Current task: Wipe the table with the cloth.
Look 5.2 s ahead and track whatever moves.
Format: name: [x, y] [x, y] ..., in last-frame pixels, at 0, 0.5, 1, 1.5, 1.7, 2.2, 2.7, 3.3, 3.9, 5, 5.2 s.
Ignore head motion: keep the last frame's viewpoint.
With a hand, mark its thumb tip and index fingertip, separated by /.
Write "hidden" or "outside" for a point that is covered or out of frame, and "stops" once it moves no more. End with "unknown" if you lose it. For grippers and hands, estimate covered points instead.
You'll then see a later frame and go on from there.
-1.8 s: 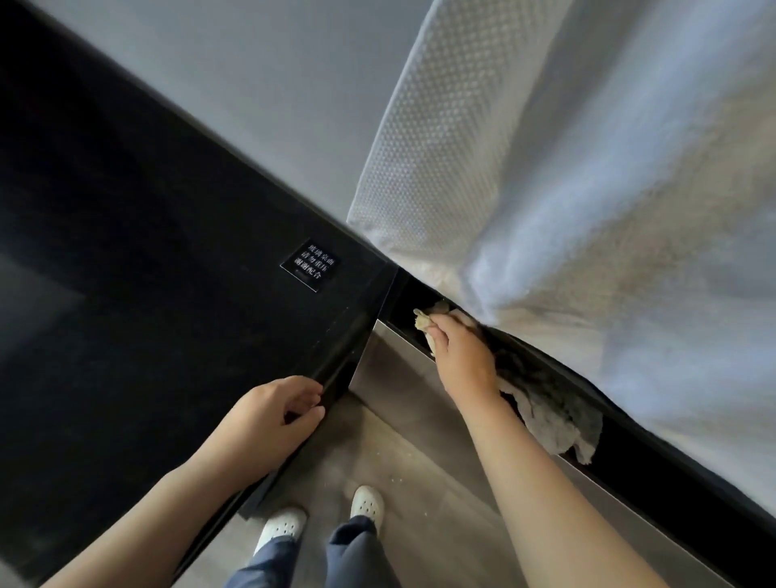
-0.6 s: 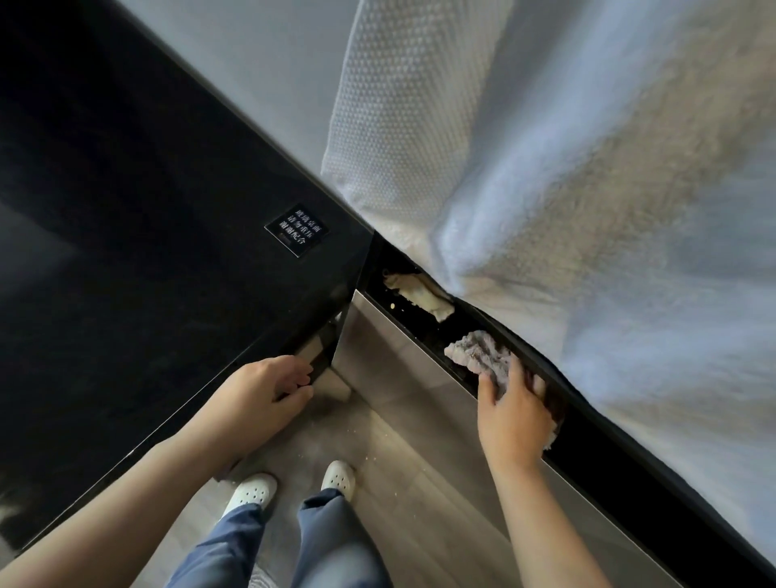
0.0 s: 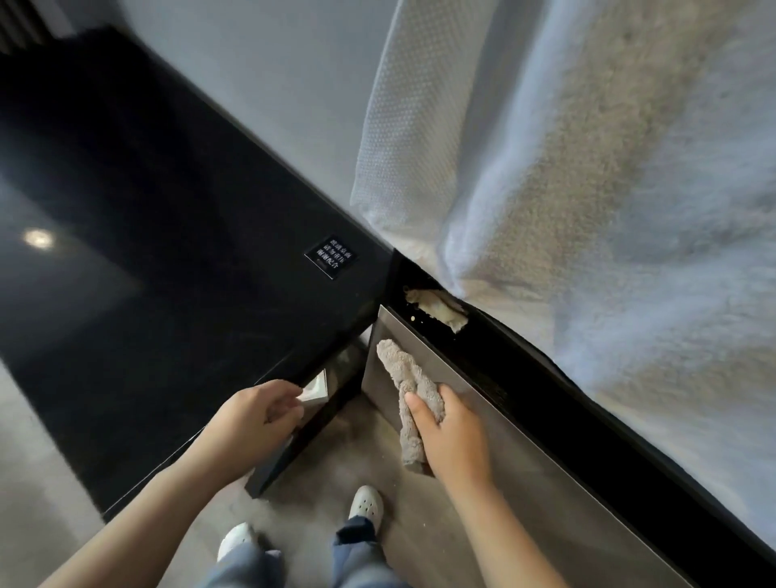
grey fluffy cloth: [412, 398] [210, 401] [131, 370] [243, 256] [260, 235] [295, 234] [284, 265] [309, 258] [342, 247] [264, 292] [241, 301]
left hand: [300, 412]/[304, 394] [54, 464]/[68, 434] outside/[3, 372] [135, 294]/[129, 252] [148, 281]/[139, 242] [171, 286]/[165, 238] [203, 290]/[187, 237] [210, 288]/[196, 241] stops
right hand: [411, 395]/[423, 402] [261, 377]/[273, 387] [209, 353]/[220, 374] [293, 259]/[311, 242] [303, 248]/[324, 225] [313, 248]/[347, 240] [298, 286]/[305, 274] [323, 285]/[328, 271] [359, 253]/[385, 260] [270, 317]/[277, 304] [263, 317]/[272, 304]

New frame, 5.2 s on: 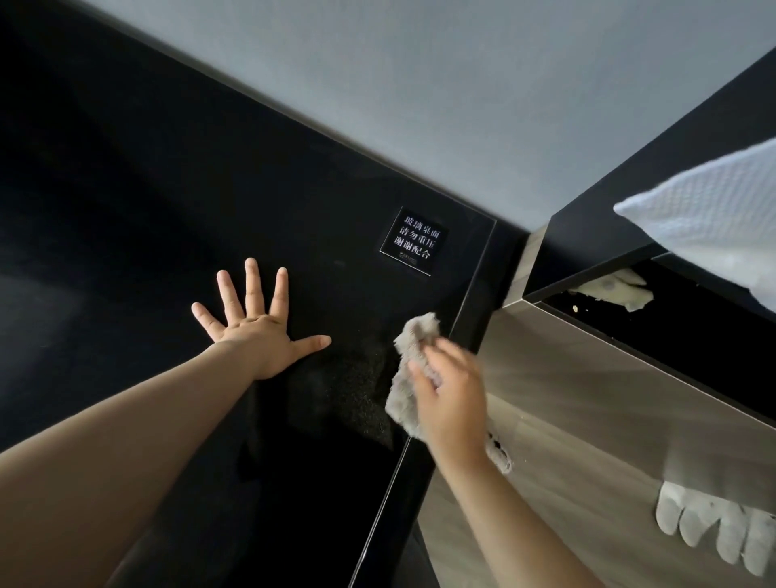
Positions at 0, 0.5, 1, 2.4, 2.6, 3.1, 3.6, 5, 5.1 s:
grey fluffy cloth: [415, 369] [429, 373] [453, 337] [444, 353] [389, 446] [419, 396] [407, 466] outside outside
left hand: [337, 337]/[282, 270] [334, 340]/[282, 274] [313, 366]/[269, 296] [298, 434]/[276, 364] [299, 437]/[280, 364] [218, 587]/[174, 518] outside/[146, 555] outside/[159, 547] outside/[160, 549]
right hand: [418, 366]/[421, 345] [415, 382]/[417, 371] [433, 343]/[440, 334] [408, 380]/[434, 350] [363, 484]/[378, 447] [390, 433]/[413, 396] [401, 483]/[408, 441] outside outside/[345, 582]

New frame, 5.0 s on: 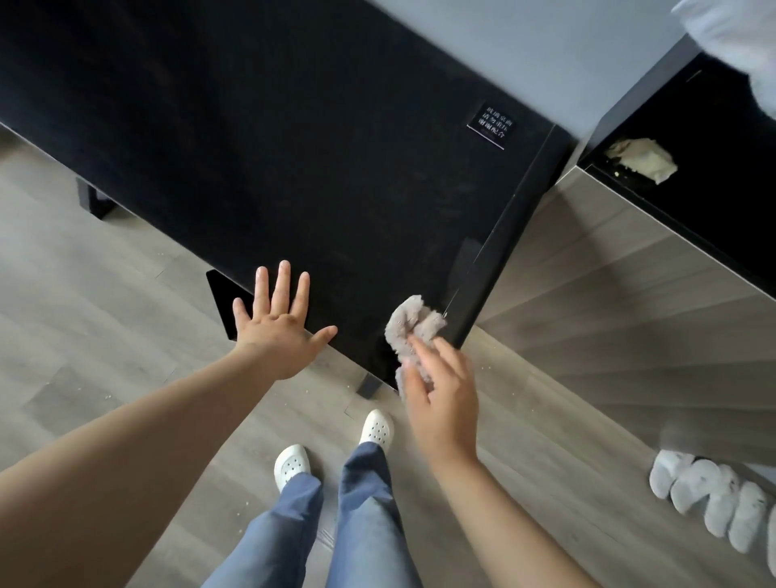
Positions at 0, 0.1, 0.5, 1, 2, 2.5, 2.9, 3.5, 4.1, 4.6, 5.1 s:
grey fluffy cloth: [412, 335] [452, 306] [387, 355] [473, 263] [510, 103] [523, 102] [466, 149] [466, 144] [495, 144] [507, 146] [419, 194]
left hand: [337, 322]/[304, 272] [336, 320]/[309, 268] [270, 338]/[266, 297] [299, 282]/[300, 247] [375, 142]/[370, 124] [376, 145]/[373, 125] [373, 140]/[369, 120] [374, 141]/[369, 121] [377, 138]/[373, 115] [379, 140]/[376, 117] [373, 141]/[371, 115]
right hand: [408, 359]/[410, 332] [430, 323]/[445, 300] [380, 358]/[385, 340] [464, 239]/[464, 246] [496, 100]/[495, 99] [517, 80]/[521, 88] [442, 149]/[441, 140] [442, 146]/[444, 138] [461, 144]/[479, 136] [498, 141]/[509, 141] [410, 194]/[416, 189]

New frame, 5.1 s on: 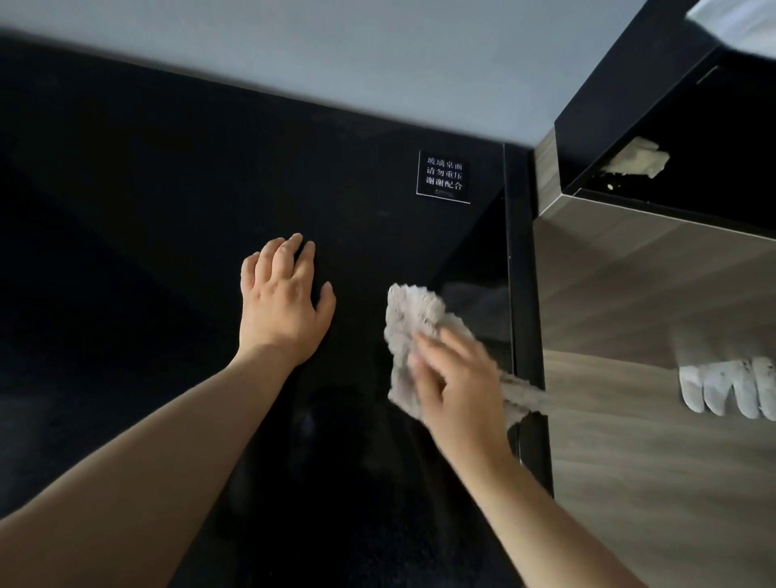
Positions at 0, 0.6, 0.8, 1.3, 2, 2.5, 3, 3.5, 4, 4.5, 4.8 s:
grey fluffy cloth: [424, 339] [425, 388] [467, 347] [422, 447] [413, 538] [422, 532] [523, 387] [391, 528] [434, 446] [455, 184] [461, 155]
left hand: [325, 283]/[305, 247] [308, 360]/[300, 328] [309, 451]/[304, 404] [298, 469]/[288, 419] [293, 478]/[281, 425] [295, 473]/[282, 418] [297, 488]/[286, 429] [302, 463]/[295, 412] [290, 469]/[295, 433] [280, 319]/[266, 291] [298, 281]/[270, 252]
right hand: [417, 350]/[413, 328] [401, 417]/[400, 392] [456, 363]/[460, 348] [386, 485]/[388, 452] [386, 553]/[397, 524] [401, 553]/[420, 522] [516, 391]/[524, 383] [361, 548]/[374, 533] [432, 403]/[437, 411] [447, 155]/[463, 127] [423, 134]/[432, 124]

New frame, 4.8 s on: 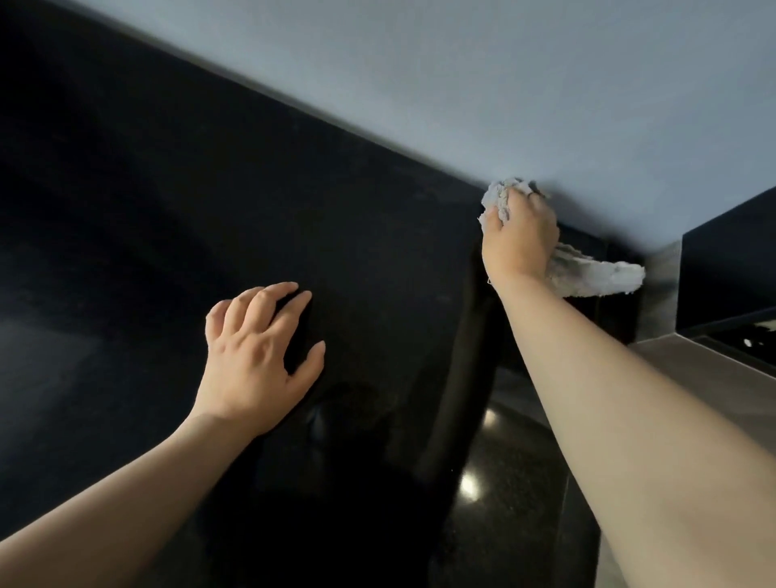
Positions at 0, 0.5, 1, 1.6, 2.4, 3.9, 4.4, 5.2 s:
grey fluffy cloth: [533, 236] [452, 284] [484, 236] [482, 214] [449, 251] [476, 238] [473, 306] [429, 349]
left hand: [320, 342]/[301, 299] [328, 330]/[312, 291] [320, 332]/[307, 292] [317, 332]/[306, 294] [317, 322]/[306, 284] [320, 319]/[309, 280] [318, 318]/[312, 285] [236, 477]/[247, 428]
right hand: [497, 206]/[509, 195] [429, 266]/[431, 268] [469, 234]/[493, 199] [465, 217]/[477, 197] [450, 241]/[455, 249] [459, 236]/[471, 229] [465, 300]/[475, 282] [411, 356]/[421, 331]

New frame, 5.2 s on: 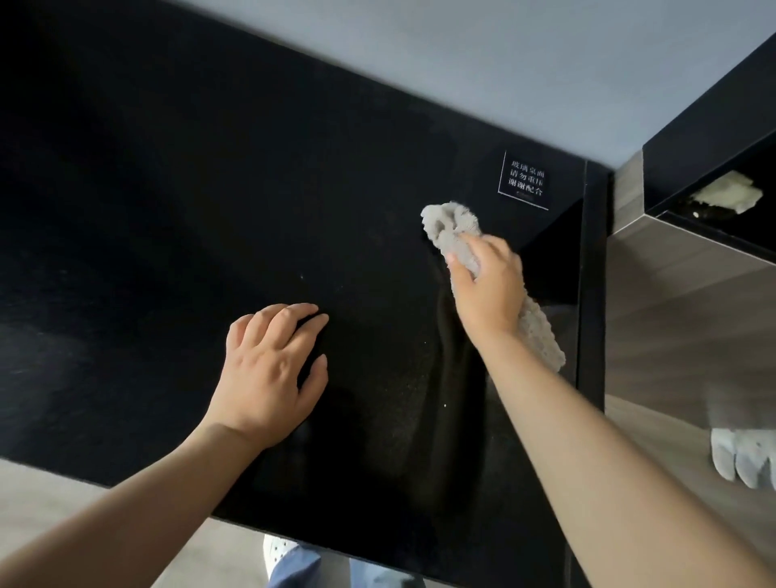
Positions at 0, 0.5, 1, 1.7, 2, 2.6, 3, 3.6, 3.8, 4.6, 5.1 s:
grey fluffy cloth: [467, 252] [488, 310] [399, 455] [357, 572] [390, 475] [459, 278] [488, 168] [439, 142] [411, 194] [453, 128] [412, 171]
left hand: [321, 355]/[319, 322] [314, 348]/[310, 312] [318, 346]/[313, 309] [244, 450]/[249, 416] [213, 451]/[218, 410] [221, 349]/[224, 322] [283, 258]/[268, 230] [290, 238]/[279, 213] stops
right hand: [452, 259]/[457, 239] [486, 314]/[488, 291] [408, 473]/[406, 437] [357, 583]/[355, 545] [378, 495]/[379, 455] [468, 236]/[477, 222] [498, 127]/[505, 119] [423, 140]/[428, 135] [400, 191]/[398, 181] [450, 87]/[453, 93] [395, 157]/[395, 162]

